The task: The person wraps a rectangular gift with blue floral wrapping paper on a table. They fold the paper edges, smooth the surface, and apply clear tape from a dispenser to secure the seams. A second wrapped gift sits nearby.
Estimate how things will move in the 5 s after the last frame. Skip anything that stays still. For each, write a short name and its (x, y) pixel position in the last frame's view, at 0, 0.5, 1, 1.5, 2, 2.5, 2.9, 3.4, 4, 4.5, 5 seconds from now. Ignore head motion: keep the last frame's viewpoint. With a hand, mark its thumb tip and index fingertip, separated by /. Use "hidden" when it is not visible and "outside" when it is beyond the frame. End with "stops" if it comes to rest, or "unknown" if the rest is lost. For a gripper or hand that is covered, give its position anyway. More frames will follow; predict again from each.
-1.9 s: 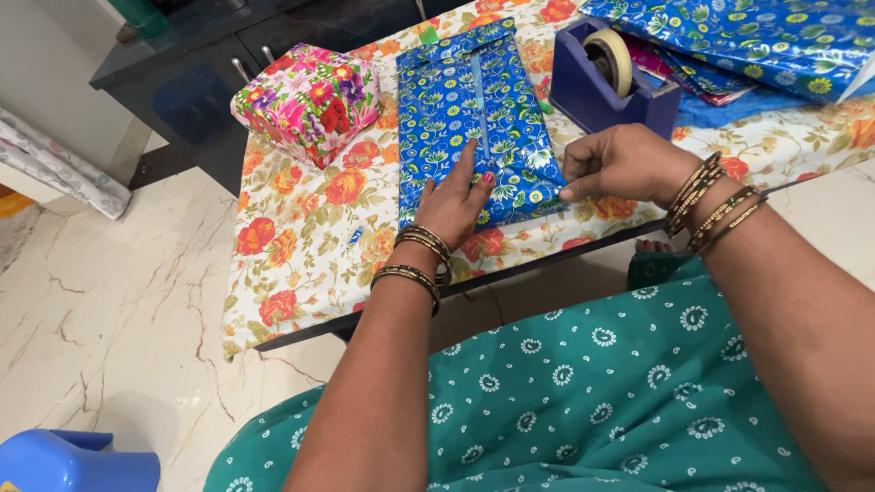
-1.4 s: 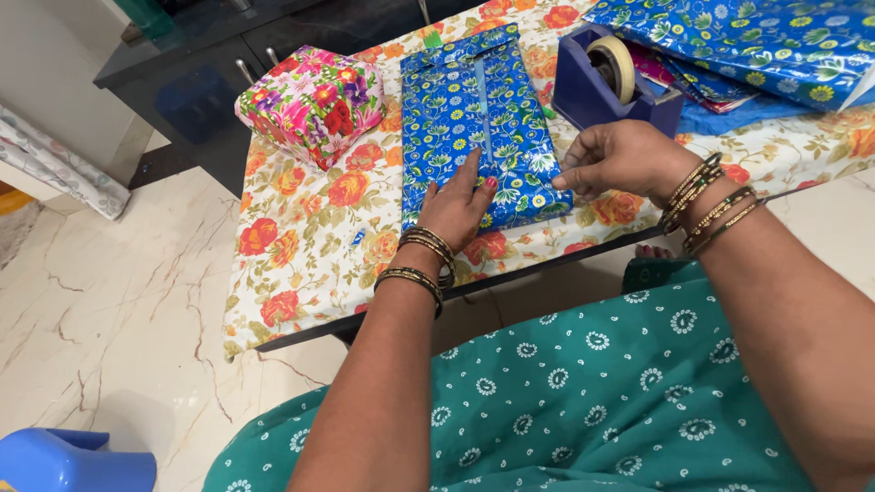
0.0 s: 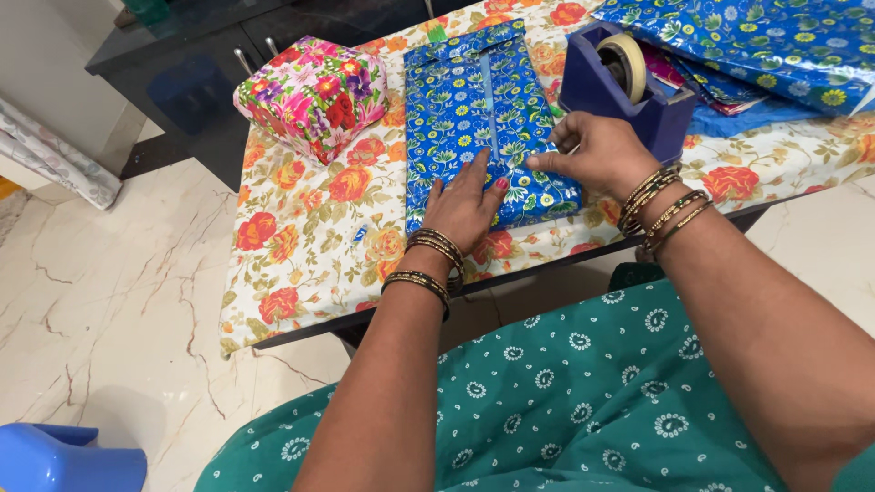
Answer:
left hand: (504, 184)/(482, 150) (509, 189)/(488, 144) (525, 212)/(529, 170) (524, 204)/(523, 168) (524, 201)/(517, 169) (526, 191)/(519, 167) (518, 200)/(516, 168) (525, 195)/(518, 165) (538, 194)/(523, 162) (525, 193)/(523, 170) (525, 193)/(509, 159)
right hand: (532, 168)/(560, 148) (537, 151)/(547, 155) (533, 163)/(557, 158) (539, 165)/(549, 152) (538, 163)/(545, 150) (539, 160)/(544, 149) (538, 162)/(544, 149) (539, 163)/(545, 151) (538, 162)/(544, 152) (529, 177)/(525, 151) (530, 188)/(526, 153)

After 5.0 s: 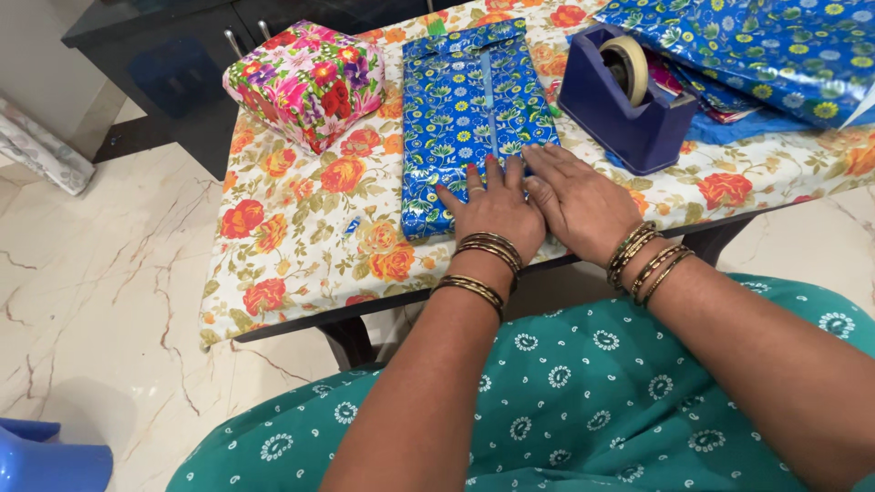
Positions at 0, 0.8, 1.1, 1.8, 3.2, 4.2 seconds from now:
left hand: (527, 190)/(511, 156) (518, 195)/(507, 160) (491, 196)/(492, 165) (434, 186)/(432, 151) (536, 194)/(524, 169) (545, 214)/(527, 170)
right hand: (533, 184)/(530, 151) (516, 189)/(520, 164) (511, 195)/(519, 160) (519, 193)/(519, 160) (552, 178)/(554, 122) (680, 81)/(690, 83)

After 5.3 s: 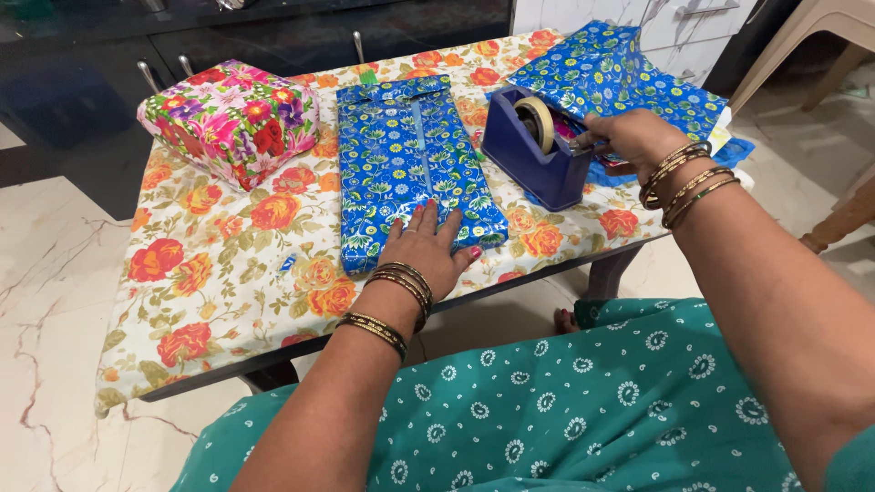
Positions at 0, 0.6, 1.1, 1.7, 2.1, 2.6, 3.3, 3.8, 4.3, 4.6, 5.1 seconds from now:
piece of clear tape: hidden hidden (584, 139) (576, 147) (576, 153) stops
right hand: (587, 116)/(581, 141) (589, 122)/(583, 141) (586, 134)/(588, 146) (581, 147)/(588, 163) (579, 157)/(582, 166) (580, 157)/(578, 165) (582, 158)/(576, 165) (584, 159)/(577, 164) (583, 159)/(577, 164) (584, 159)/(577, 166) (584, 169)/(580, 175)

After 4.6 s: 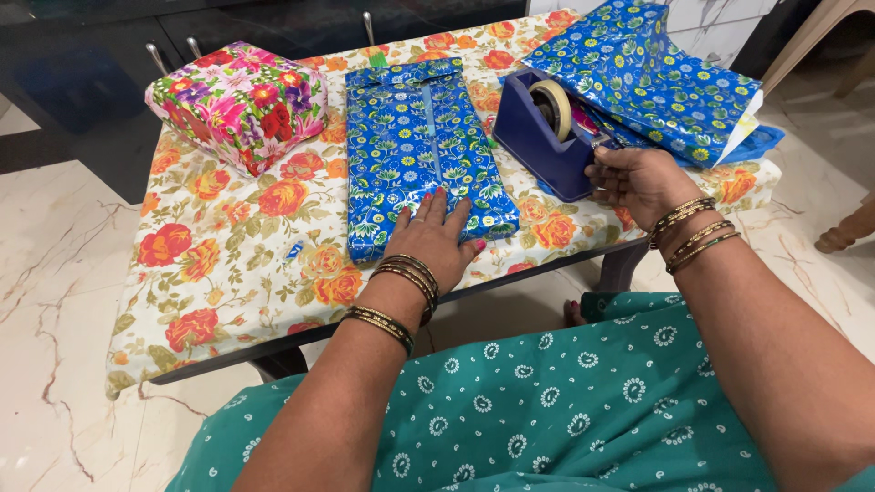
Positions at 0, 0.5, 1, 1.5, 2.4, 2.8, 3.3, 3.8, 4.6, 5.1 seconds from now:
piece of clear tape: (595, 150) (595, 151) (590, 184) (575, 174) (466, 180) (459, 185) stops
right hand: (602, 150)/(595, 157) (602, 161)/(597, 167) (597, 178)/(595, 182) (590, 162)/(580, 175) (507, 145)/(471, 172) (497, 149)/(485, 152) (495, 159)/(484, 151) (495, 167)/(487, 143) (493, 168)/(474, 167) (487, 171)/(464, 179)

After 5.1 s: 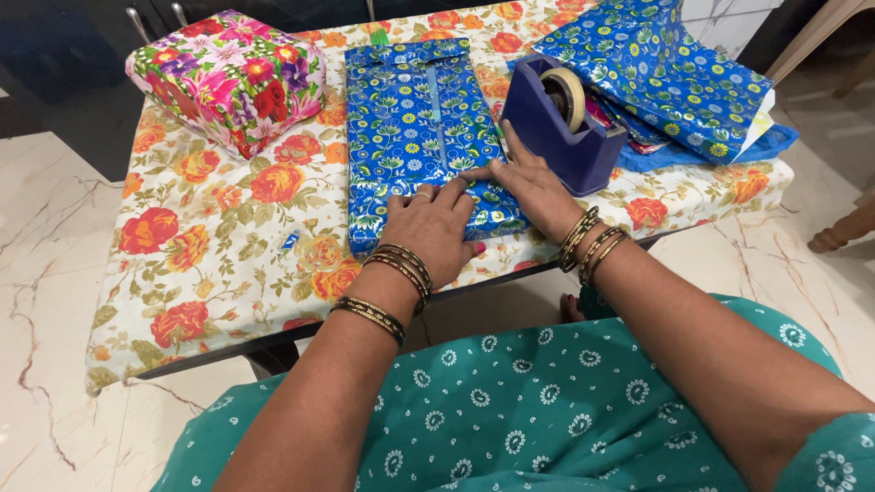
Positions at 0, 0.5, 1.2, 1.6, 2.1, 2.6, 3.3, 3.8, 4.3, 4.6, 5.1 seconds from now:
right hand: (494, 163)/(469, 169) (492, 171)/(471, 168) (491, 175)/(472, 167) (491, 174)/(471, 167) (491, 175)/(469, 168) (488, 175)/(468, 169) (485, 177)/(466, 171) (483, 183)/(468, 162) (476, 183)/(462, 171) (472, 185)/(462, 170) (477, 175)/(459, 166)

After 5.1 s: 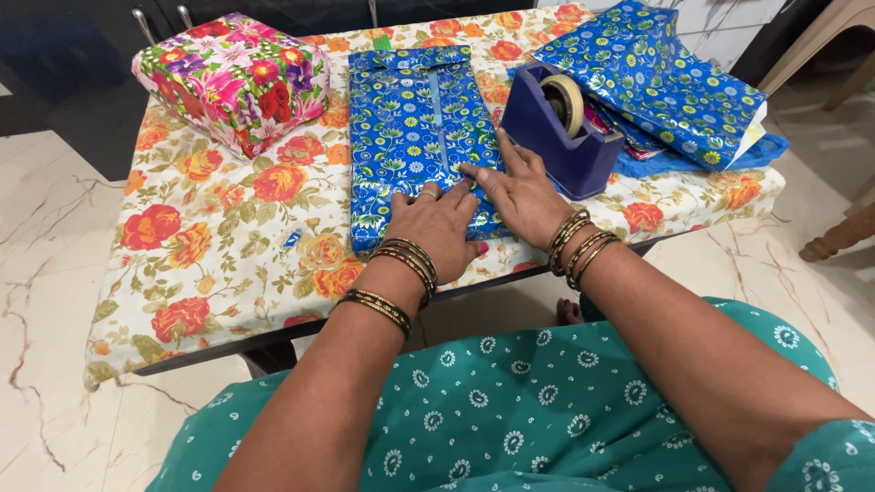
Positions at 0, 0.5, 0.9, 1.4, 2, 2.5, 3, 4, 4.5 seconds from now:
right hand: (481, 176)/(463, 167) (480, 174)/(463, 167) (479, 175)/(463, 167) (477, 176)/(462, 167) (477, 178)/(463, 167) (478, 180)/(467, 165) (576, 154)/(573, 133) (640, 135)/(623, 121) (611, 124)/(618, 121)

